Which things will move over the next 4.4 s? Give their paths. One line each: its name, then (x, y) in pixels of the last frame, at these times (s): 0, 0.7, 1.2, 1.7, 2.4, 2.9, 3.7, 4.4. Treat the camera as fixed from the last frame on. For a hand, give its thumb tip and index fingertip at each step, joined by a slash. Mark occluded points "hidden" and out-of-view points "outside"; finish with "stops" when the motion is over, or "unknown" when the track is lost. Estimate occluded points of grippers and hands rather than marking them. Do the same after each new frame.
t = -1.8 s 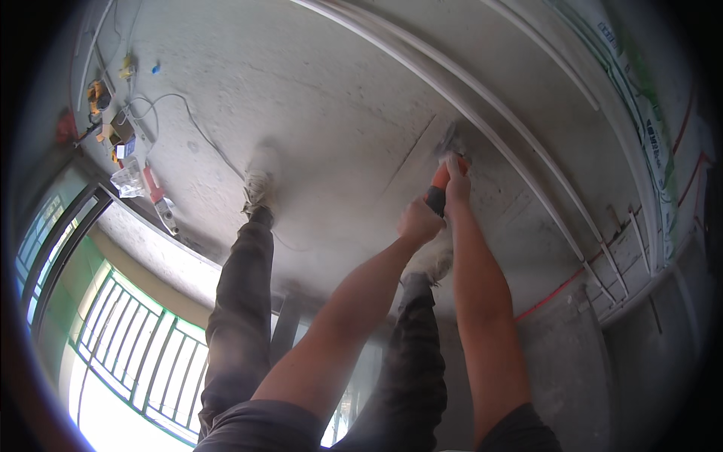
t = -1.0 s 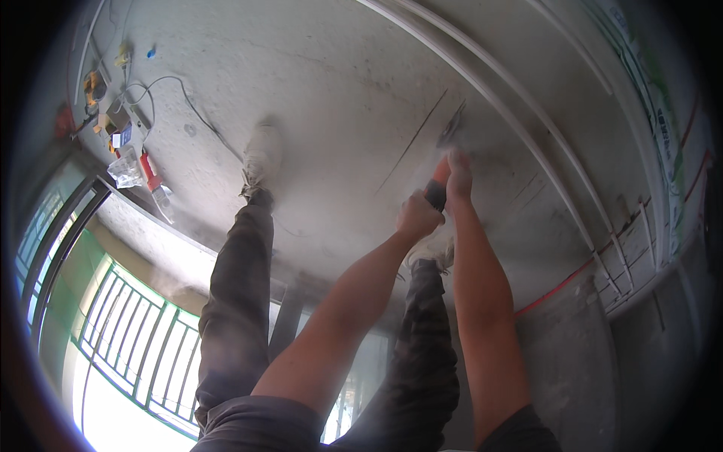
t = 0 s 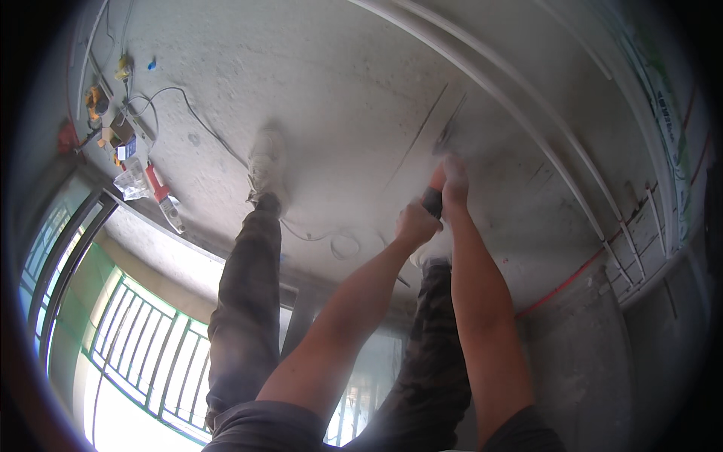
orange and black angle grinder: (438, 177) (419, 231) (402, 231) (403, 229) (414, 207) (408, 220) (409, 218) (406, 225)
left hand: (438, 228)/(425, 206) (350, 347)/(348, 330) (402, 276)/(390, 251) (400, 271)/(385, 256) (411, 252)/(399, 234) (406, 264)/(393, 245) (408, 263)/(395, 247) (405, 271)/(389, 254)
right hand: (449, 157)/(444, 159) (430, 212)/(424, 210) (405, 219)/(405, 223) (407, 213)/(403, 215) (422, 192)/(418, 195) (414, 204)/(411, 207) (417, 203)/(412, 204) (412, 210)/(412, 217)

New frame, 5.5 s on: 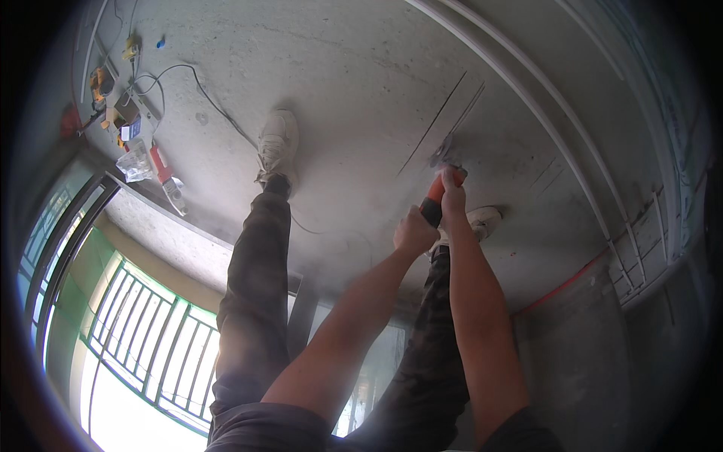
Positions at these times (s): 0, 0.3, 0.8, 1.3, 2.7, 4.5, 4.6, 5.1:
orange and black angle grinder: (439, 186) (445, 181) (448, 177) (446, 180) (437, 187) (452, 168) (452, 171) (483, 202)
left hand: (434, 232)/(419, 216) (440, 228)/(424, 210) (442, 222)/(429, 205) (439, 224)/(427, 207) (435, 235)/(420, 219) (449, 215)/(434, 198) (449, 216)/(434, 199) (463, 275)/(448, 240)
right hand: (448, 167)/(439, 173) (455, 163)/(446, 169) (458, 158)/(450, 163) (453, 159)/(445, 165) (445, 169)/(440, 176) (462, 151)/(457, 160) (462, 153)/(457, 161) (503, 191)/(482, 190)

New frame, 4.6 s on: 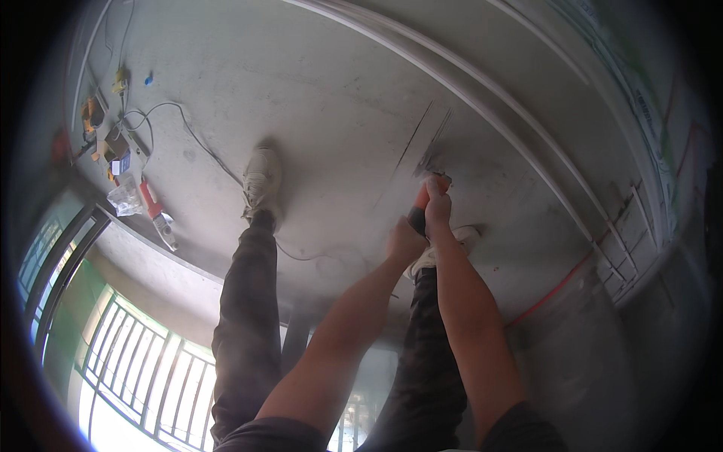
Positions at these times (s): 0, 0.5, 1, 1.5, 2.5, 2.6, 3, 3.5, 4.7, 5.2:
orange and black angle grinder: (425, 195) (453, 222) (522, 252) (552, 259) (530, 235) (531, 234) (510, 235) (444, 154) (424, 150) (426, 148)
pair of long white pipes: (465, 88) (465, 88) (465, 88) (446, 99) (417, 152) (419, 151) (410, 159) (399, 150) stops
left hand: (426, 238)/(411, 224) (441, 291)/(423, 260) (387, 98)/(397, 74) (385, 71)/(404, 53) (364, 153)/(375, 125) (364, 154)/(375, 125) (361, 170)/(371, 136) (445, 220)/(437, 207) (433, 199)/(405, 191) (436, 194)/(408, 184)
right hand: (433, 178)/(430, 186) (471, 210)/(452, 211) (558, 235)/(529, 229) (583, 255)/(550, 242) (560, 218)/(531, 219) (559, 219)/(530, 219) (534, 211)/(510, 213) (452, 137)/(438, 145) (425, 134)/(421, 153) (425, 130)/(423, 149)

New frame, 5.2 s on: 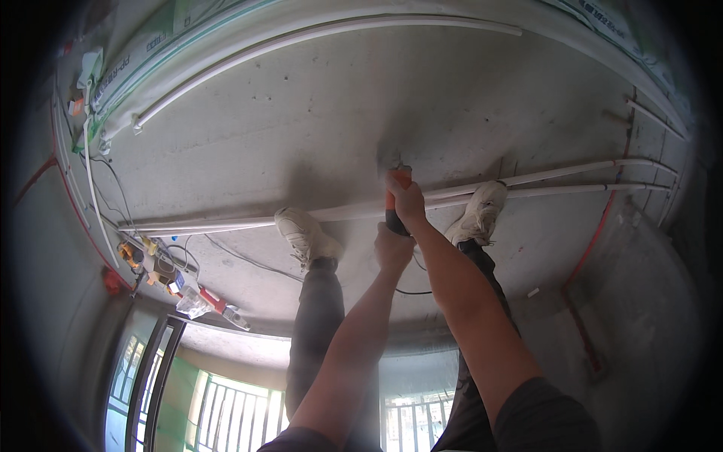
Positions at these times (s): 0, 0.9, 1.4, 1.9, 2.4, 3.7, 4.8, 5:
orange and black angle grinder: (395, 191) (392, 188) (394, 182) (395, 179) (395, 173) (395, 160) (388, 142) (393, 139)
left hand: (417, 230)/(393, 230) (412, 232)/(391, 223) (415, 230)/(393, 220) (417, 226)/(394, 216) (416, 222)/(394, 209) (416, 210)/(397, 201) (411, 190)/(396, 184) (416, 189)/(398, 181)
right hand: (387, 177)/(398, 186) (384, 169)/(393, 176) (387, 162)/(404, 164) (388, 160)/(401, 161) (385, 155)/(397, 155) (386, 142)/(406, 143) (382, 120)/(399, 119) (386, 118)/(401, 117)

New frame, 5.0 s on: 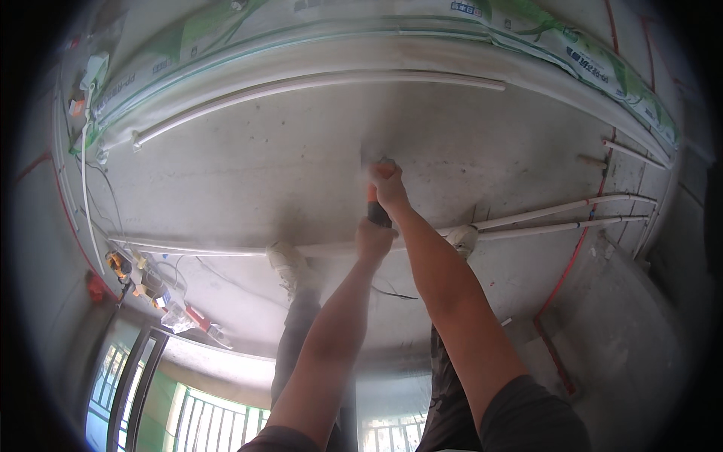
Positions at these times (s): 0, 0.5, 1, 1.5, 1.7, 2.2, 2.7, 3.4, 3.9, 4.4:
orange and black angle grinder: (376, 186) (375, 185) (380, 174) (378, 169) (377, 168) (380, 160) (384, 150) (426, 181) (464, 223) (435, 226)
white pipe with elbow fitting: (313, 80) (313, 80) (313, 80) (313, 80) (313, 80) (313, 80) (313, 80) (313, 80) (322, 97) (196, 31)
left hand: (394, 233)/(378, 225) (392, 230)/(379, 222) (397, 222)/(380, 211) (397, 215)/(381, 205) (398, 212)/(380, 202) (401, 206)/(384, 199) (394, 198)/(381, 189) (402, 240)/(391, 210) (297, 105)/(304, 89) (277, 60)/(266, 36)
right hand: (371, 167)/(385, 164) (373, 162)/(381, 162) (371, 154)/(380, 153) (371, 147)/(388, 144) (373, 145)/(388, 144) (374, 139)/(379, 138) (370, 134)/(370, 132) (433, 157)/(425, 164) (478, 205)/(468, 205) (443, 208)/(435, 206)

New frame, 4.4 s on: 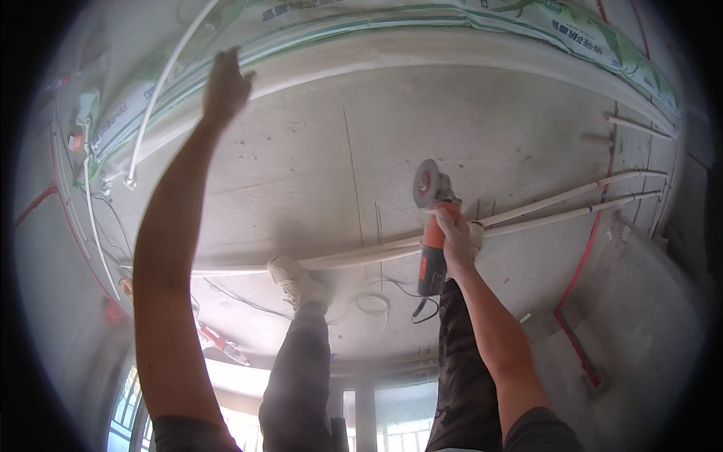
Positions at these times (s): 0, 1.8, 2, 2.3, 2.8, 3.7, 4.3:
orange and black angle grinder: (435, 228) (359, 181) (364, 185) (370, 180) (375, 153) (377, 140) (377, 133)
white pipe with elbow fitting: (173, 59) (155, 158) stops
left hand: (255, 76)/(242, 54) (383, 225)/(369, 220) (391, 228)/(370, 224) (398, 223)/(376, 217) (400, 198)/(381, 192) (398, 188)/(379, 178) (400, 182)/(380, 174)
right hand: (441, 209)/(434, 207) (354, 172)/(367, 169) (356, 167)/(370, 170) (359, 160)/(374, 161) (369, 133)/(376, 138) (369, 117)/(377, 123) (372, 108)/(380, 117)

